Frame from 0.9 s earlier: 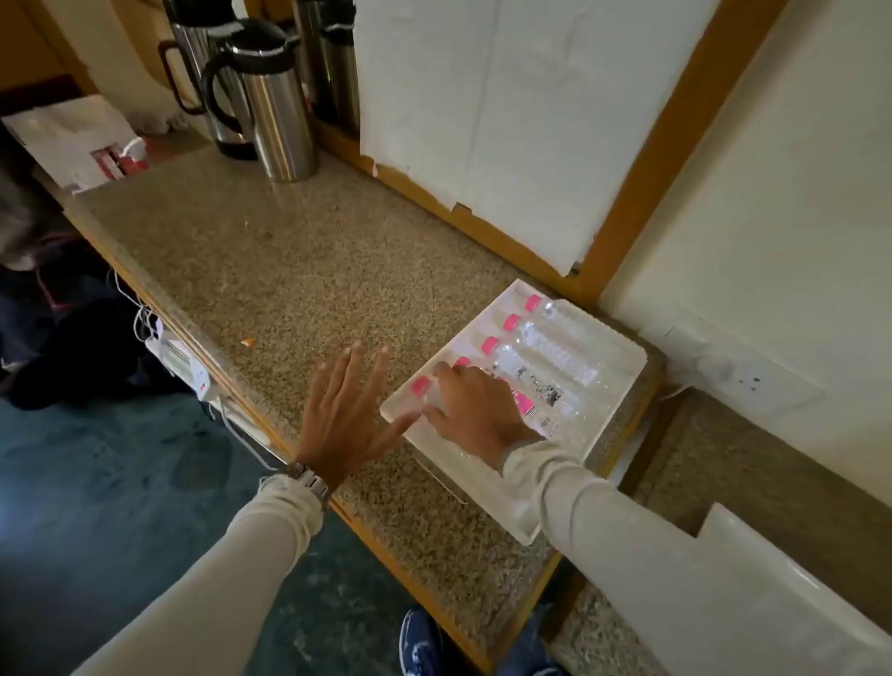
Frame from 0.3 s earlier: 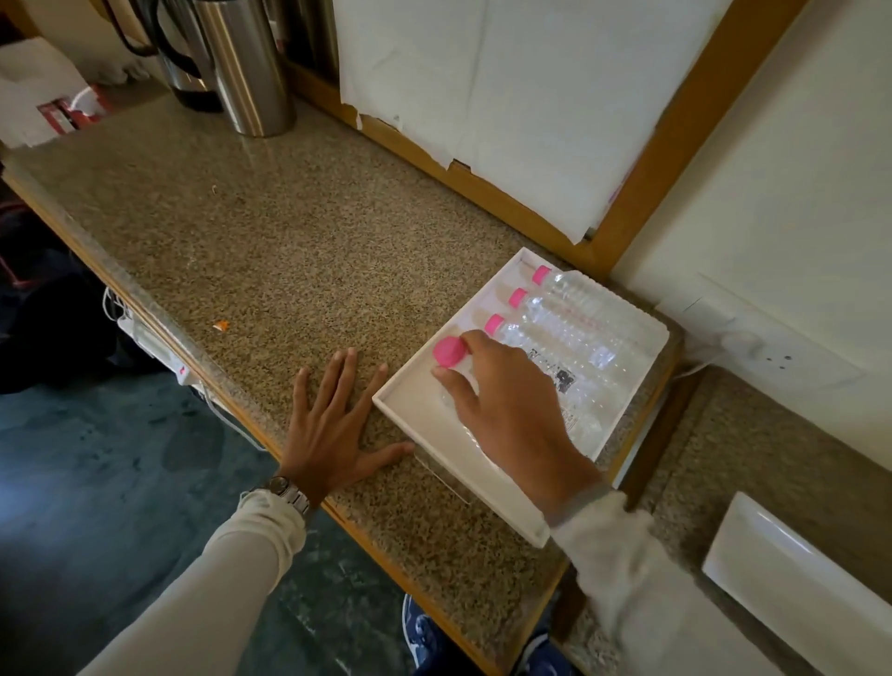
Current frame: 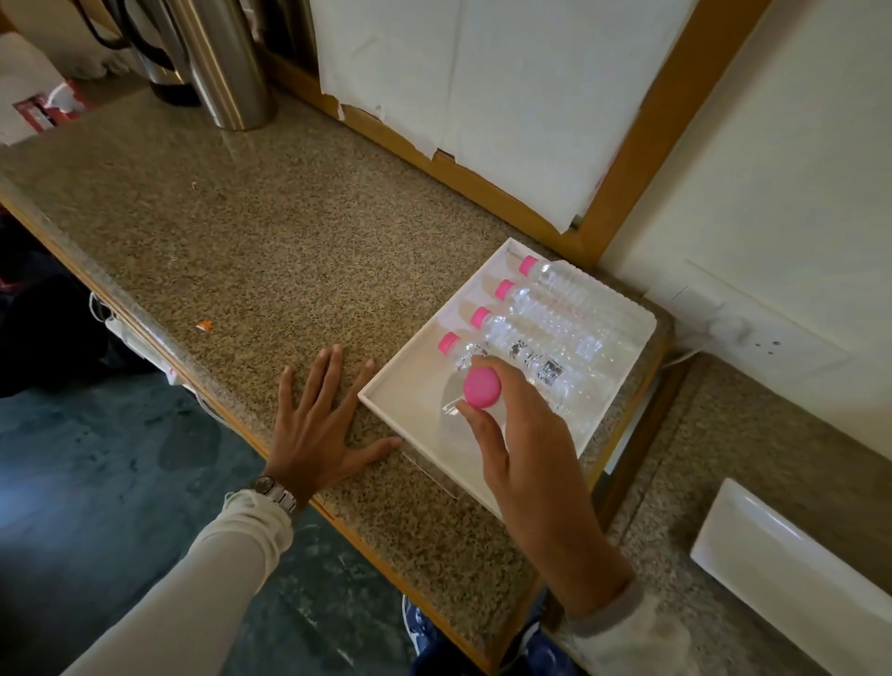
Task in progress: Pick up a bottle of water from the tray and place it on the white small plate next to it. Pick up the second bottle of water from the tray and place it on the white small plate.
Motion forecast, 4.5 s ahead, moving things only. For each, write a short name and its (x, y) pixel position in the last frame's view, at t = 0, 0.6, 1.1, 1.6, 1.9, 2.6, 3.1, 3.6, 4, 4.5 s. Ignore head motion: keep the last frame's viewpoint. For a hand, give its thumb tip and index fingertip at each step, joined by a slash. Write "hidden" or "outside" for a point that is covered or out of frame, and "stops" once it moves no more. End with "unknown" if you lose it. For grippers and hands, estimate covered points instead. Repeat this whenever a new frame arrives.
clear water bottle with pink cap: (468, 407) (554, 417) (856, 500) (859, 551) (839, 549) stops
clear water bottle with pink cap: (513, 382) (513, 382) (513, 382) (513, 382) (513, 382) (513, 382) (513, 382) (513, 394) (500, 359) (520, 365)
left hand: (397, 439)/(367, 367) (448, 423)/(413, 334) (718, 541)/(701, 414) (734, 595)/(702, 476) (727, 595)/(704, 483) (738, 585)/(716, 474) (584, 467)/(561, 367) (407, 416)/(378, 348) (403, 417)/(375, 359) (406, 417)/(378, 362)
right hand: (461, 402)/(472, 356) (597, 402)/(594, 355) outside outside outside/(883, 517) outside (653, 345)/(641, 329) (451, 359)/(449, 348) (487, 333)/(503, 310) (528, 347)/(538, 322)

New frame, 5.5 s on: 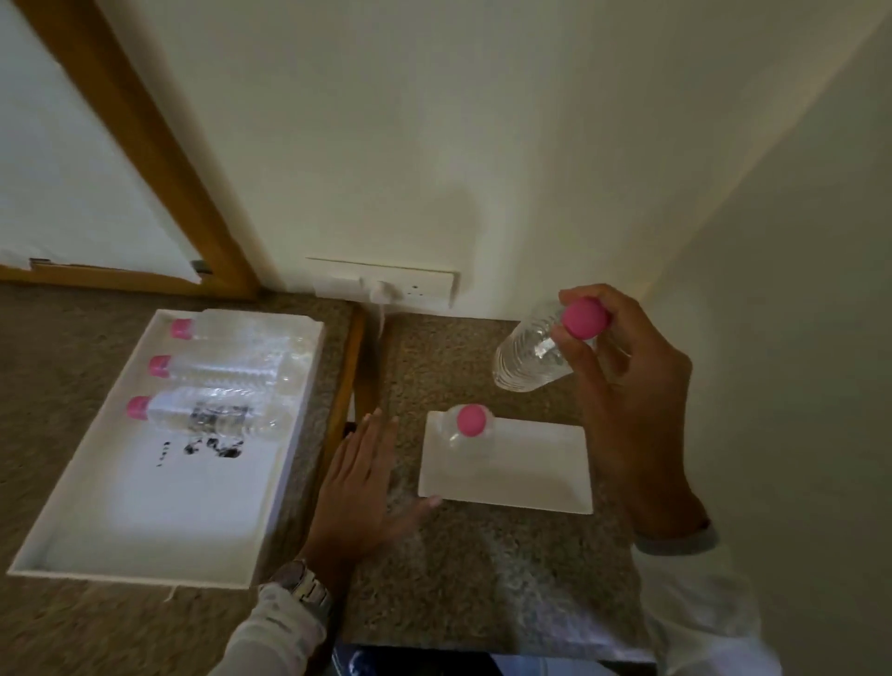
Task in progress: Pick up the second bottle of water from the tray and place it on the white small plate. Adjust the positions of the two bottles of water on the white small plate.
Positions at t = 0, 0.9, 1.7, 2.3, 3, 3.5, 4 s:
clear water bottle with pink cap: (541, 346) (571, 434) (569, 438) (573, 445) (575, 436) stops
left hand: (439, 498)/(394, 420) (461, 511)/(417, 438) (463, 484)/(456, 413) (462, 484)/(449, 418) (425, 471)/(436, 425) (416, 465)/(428, 440) (417, 450)/(428, 424)
right hand: (562, 326)/(573, 298) (571, 439)/(569, 407) (515, 466)/(564, 415) (519, 470)/(565, 421) (568, 508)/(582, 434) (581, 498)/(578, 445) (576, 490)/(573, 442)

